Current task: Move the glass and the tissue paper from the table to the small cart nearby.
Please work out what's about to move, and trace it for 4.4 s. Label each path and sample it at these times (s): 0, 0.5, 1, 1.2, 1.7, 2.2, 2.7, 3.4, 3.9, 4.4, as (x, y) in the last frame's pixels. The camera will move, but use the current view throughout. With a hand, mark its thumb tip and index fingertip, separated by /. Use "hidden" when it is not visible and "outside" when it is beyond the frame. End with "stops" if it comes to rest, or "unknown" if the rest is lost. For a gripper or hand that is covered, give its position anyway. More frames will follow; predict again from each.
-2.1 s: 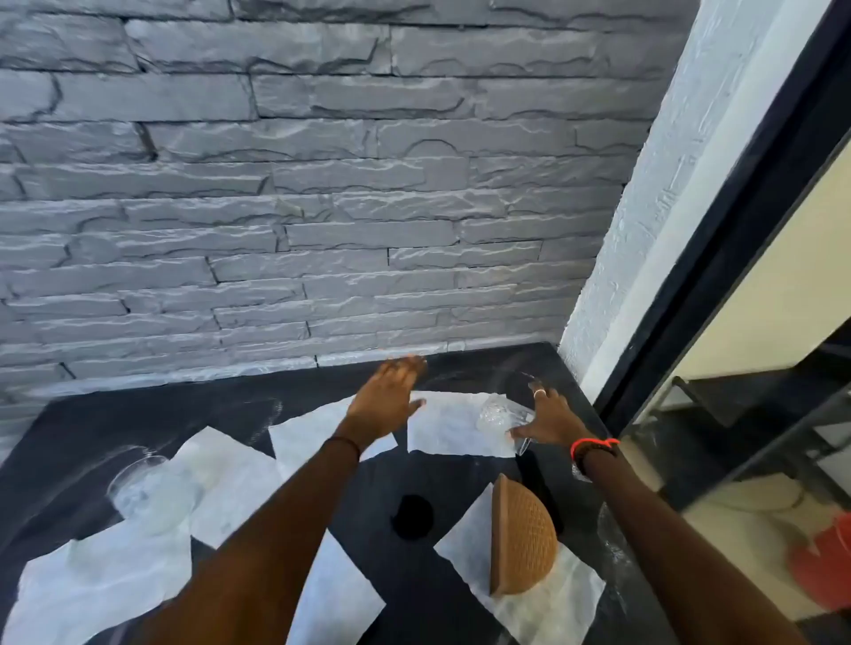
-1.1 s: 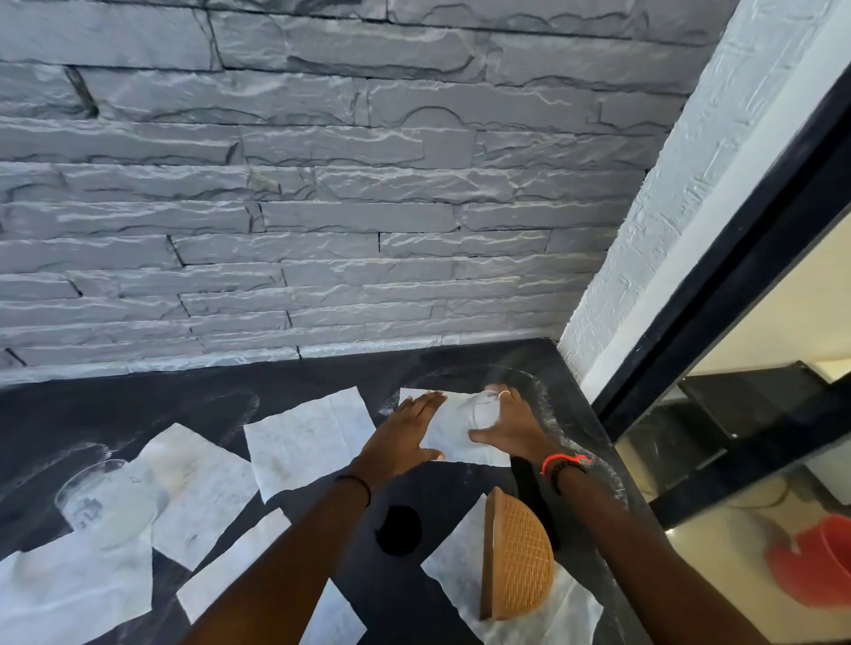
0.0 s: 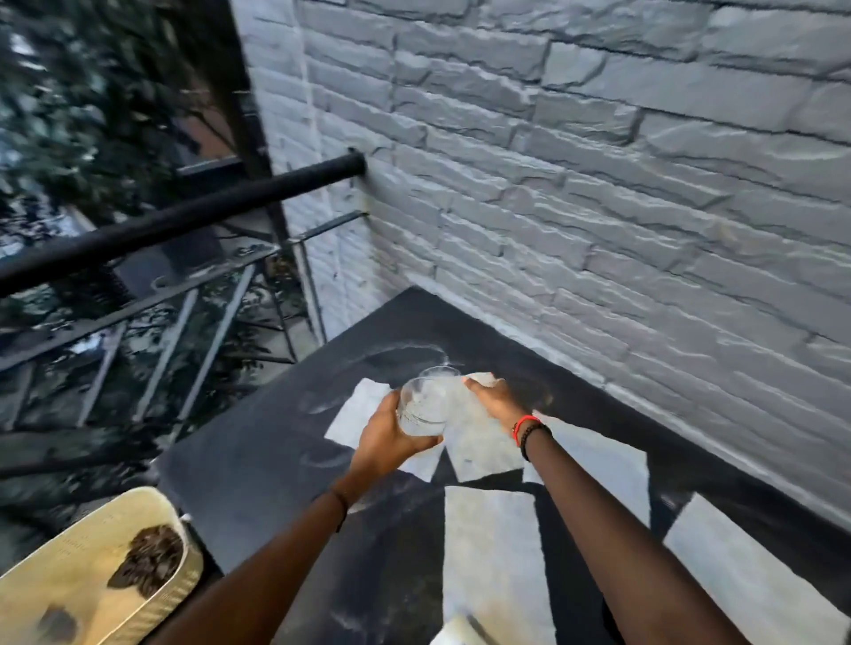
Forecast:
clear patterned drinking glass: (423, 407) (308, 427) (196, 508) (116, 589) outside outside outside outside stops
cloudy drinking glass: (445, 383) (429, 385) (329, 431) (246, 485) outside outside outside outside stops
left hand: (444, 438)/(412, 395) (323, 452)/(296, 414) (212, 541)/(185, 484) (137, 638)/(106, 560) outside outside outside outside outside outside
right hand: (464, 379)/(473, 395) (406, 403)/(439, 395) (302, 448)/(342, 415) (216, 520)/(265, 462) outside/(111, 641) outside outside outside outside outside/(174, 620)

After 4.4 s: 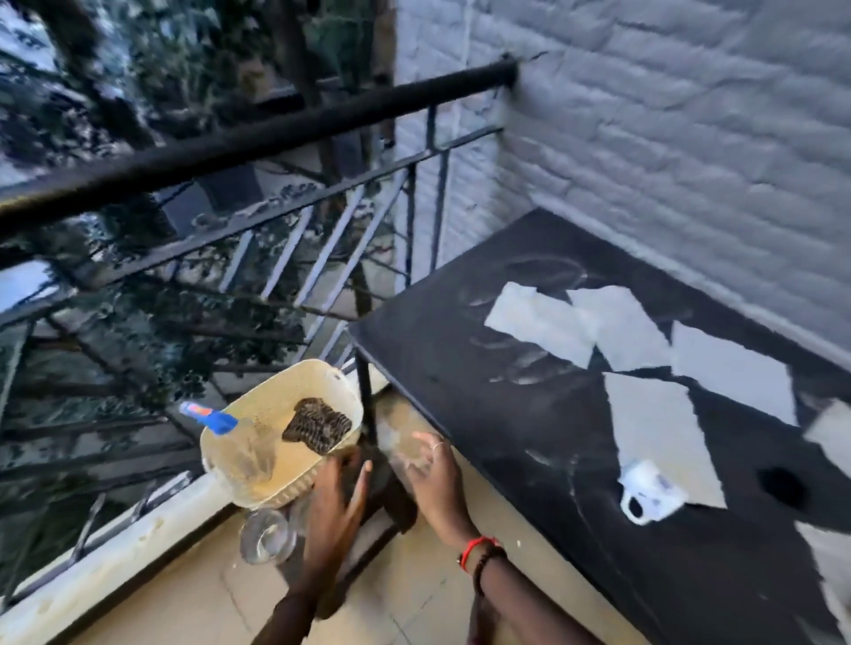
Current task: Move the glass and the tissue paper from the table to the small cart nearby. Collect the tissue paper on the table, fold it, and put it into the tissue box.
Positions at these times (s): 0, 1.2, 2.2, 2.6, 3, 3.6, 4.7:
small white cup: (650, 491) (670, 499) (523, 430) (399, 459) (350, 492) (341, 482) (400, 482)
left hand: (365, 469)/(359, 459) (648, 508)/(672, 469) (518, 461)/(494, 411) (349, 483)/(340, 456) (312, 491)/(309, 472) (315, 468)/(311, 451) (579, 402)/(579, 385)
right hand: (411, 464)/(413, 436) (652, 508)/(671, 477) (499, 457)/(510, 412) (386, 488)/(397, 443) (346, 519)/(353, 478) (339, 513)/(350, 467) (607, 448)/(605, 432)

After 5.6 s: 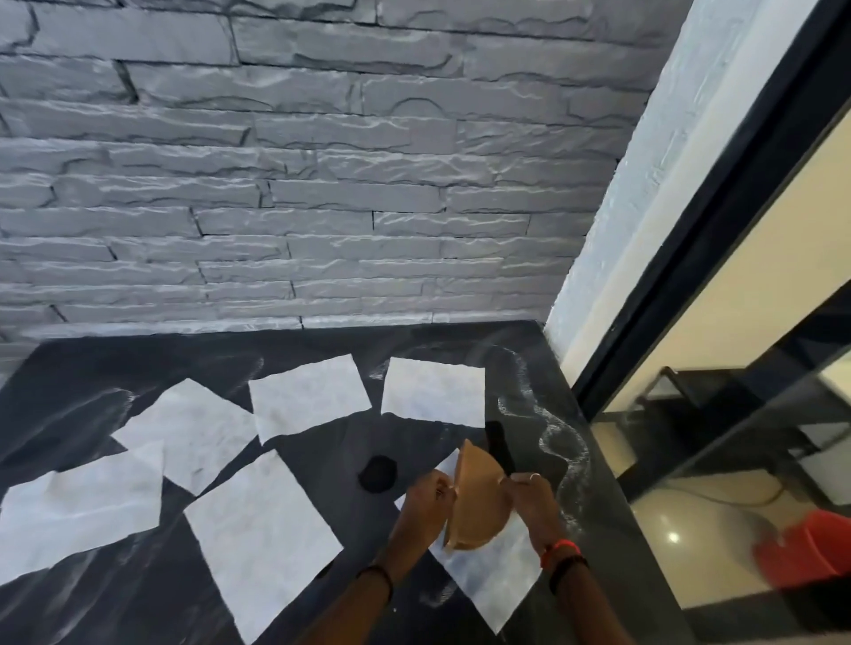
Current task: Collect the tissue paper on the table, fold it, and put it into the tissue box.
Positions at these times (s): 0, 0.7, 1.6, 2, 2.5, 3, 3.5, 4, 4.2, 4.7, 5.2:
brown semicircular tissue holder: (476, 497) (524, 433) (550, 442) stops
white tissue sheet: (487, 559) (487, 559) (482, 546) (480, 535) (375, 542) (279, 523) (265, 529) (268, 529) (276, 524) (275, 538) (281, 553)
left hand: (450, 488)/(456, 493) (413, 453)/(421, 459) (418, 489)/(413, 480) (415, 487)/(410, 491) (325, 500)/(325, 491) (197, 499)/(194, 492) (189, 497)/(183, 488) (193, 497)/(187, 487) (193, 495)/(188, 486) (198, 497)/(191, 491) (48, 503)/(58, 497)
right hand: (498, 485)/(502, 488) (539, 407)/(534, 408) (468, 513)/(459, 485) (457, 461)/(463, 459) (396, 497)/(388, 487) (282, 467)/(286, 459) (267, 472)/(280, 459) (286, 504)/(292, 496) (296, 490)/(315, 473) (303, 531)/(325, 501) (200, 456)/(202, 464)

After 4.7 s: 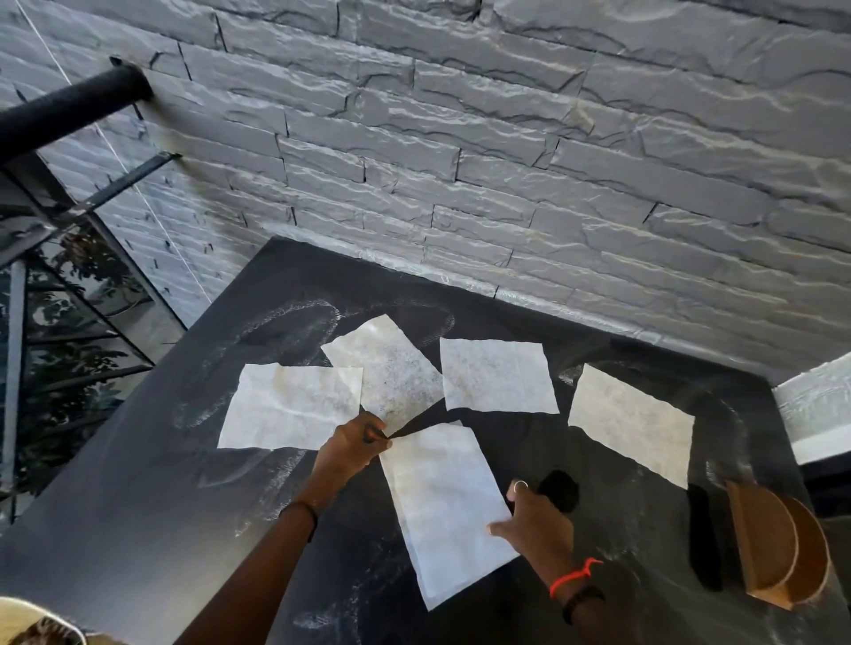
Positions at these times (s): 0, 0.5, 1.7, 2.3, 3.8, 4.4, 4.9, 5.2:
white tissue sheet: (291, 407) (298, 409) (283, 420) (395, 458) (451, 510) stops
white tissue sheet: (387, 371) (387, 371) (387, 371) (387, 371) (384, 367) (384, 374) (382, 369) (383, 347)
left hand: (390, 441)/(384, 432) (275, 394)/(280, 390) (284, 390)/(297, 356) (347, 442)/(357, 420) (393, 387)/(398, 386) (330, 348)/(319, 342) (334, 342)/(329, 342) (340, 326)/(329, 316)
right hand: (486, 523)/(508, 500) (405, 407)/(401, 412) (313, 397)/(318, 379) (430, 445)/(432, 444) (513, 530)/(532, 527) (419, 347)/(418, 342) (407, 349)/(409, 350) (417, 337)/(416, 325)

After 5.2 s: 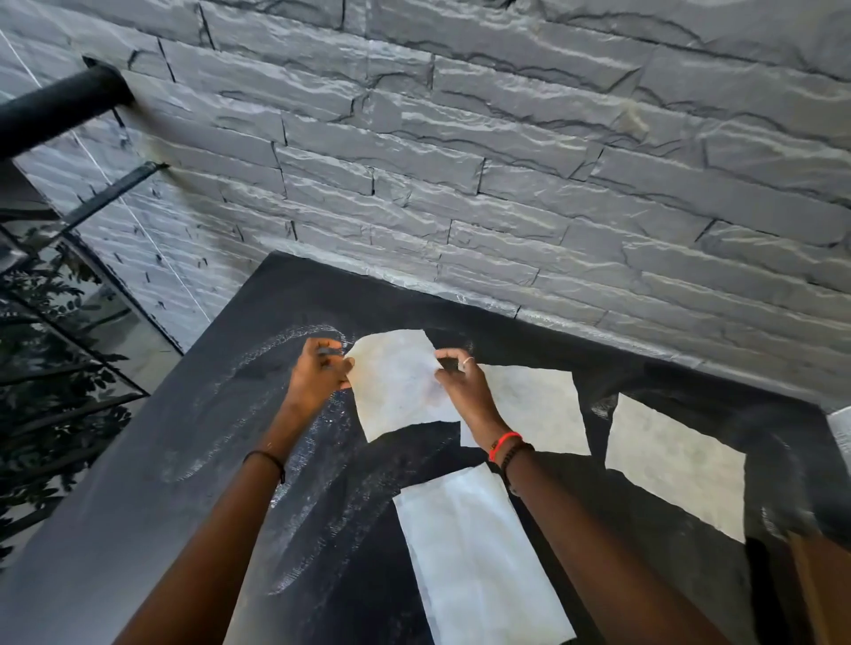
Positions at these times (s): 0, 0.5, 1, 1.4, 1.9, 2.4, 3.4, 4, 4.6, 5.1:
white tissue sheet: (398, 383) (489, 497) (489, 583) (484, 585) (492, 576) stops
white tissue sheet: (529, 410) (529, 410) (529, 410) (529, 410) (529, 410) (524, 410) (524, 454) (488, 592) (475, 595) (530, 595)
left hand: (349, 361)/(337, 350) (400, 424)/(394, 394) (409, 511)/(398, 487) (412, 528)/(396, 490) (416, 440)/(421, 441) (466, 421)/(444, 419) (445, 405)/(457, 399) (403, 490)/(425, 489) (401, 495)/(410, 484) (555, 460)/(553, 461)
right hand: (437, 374)/(435, 360) (512, 464)/(510, 422) (518, 584)/(529, 536) (551, 624)/(549, 552) (588, 491)/(576, 495) (582, 419)/(589, 420) (571, 470)/(562, 437) outside outside (701, 507)/(702, 512)

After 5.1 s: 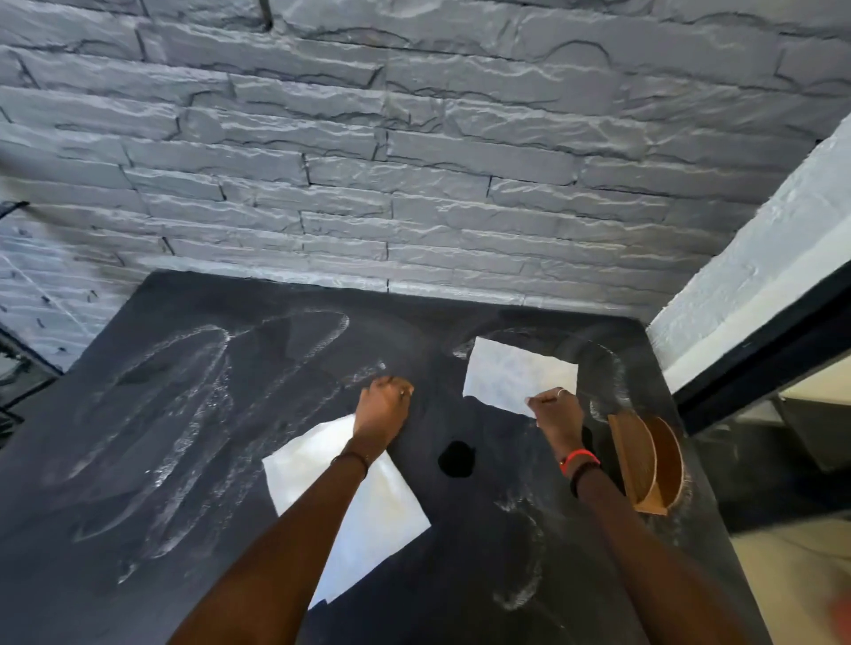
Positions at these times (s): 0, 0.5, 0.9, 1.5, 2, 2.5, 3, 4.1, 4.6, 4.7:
white tissue sheet: (519, 378) (522, 381) (522, 381) (428, 414) (341, 475) (348, 500) (346, 512) (337, 499) (330, 476) (328, 473)
left hand: (403, 388)/(409, 394) (479, 386)/(455, 376) (480, 374)/(474, 375) (377, 381)/(368, 364) (284, 430)/(271, 418) (284, 482)/(270, 457) (278, 491)/(275, 479) (340, 550)/(342, 539) (293, 476)/(292, 467) (290, 470)/(290, 463)
right hand: (527, 404)/(529, 407) (568, 369)/(559, 358) (549, 370)/(548, 366) (456, 404)/(456, 372) (364, 462)/(369, 426) (378, 500)/(385, 461) (398, 522)/(395, 491) (387, 530)/(370, 509) (351, 455)/(349, 447) (346, 445)/(344, 439)

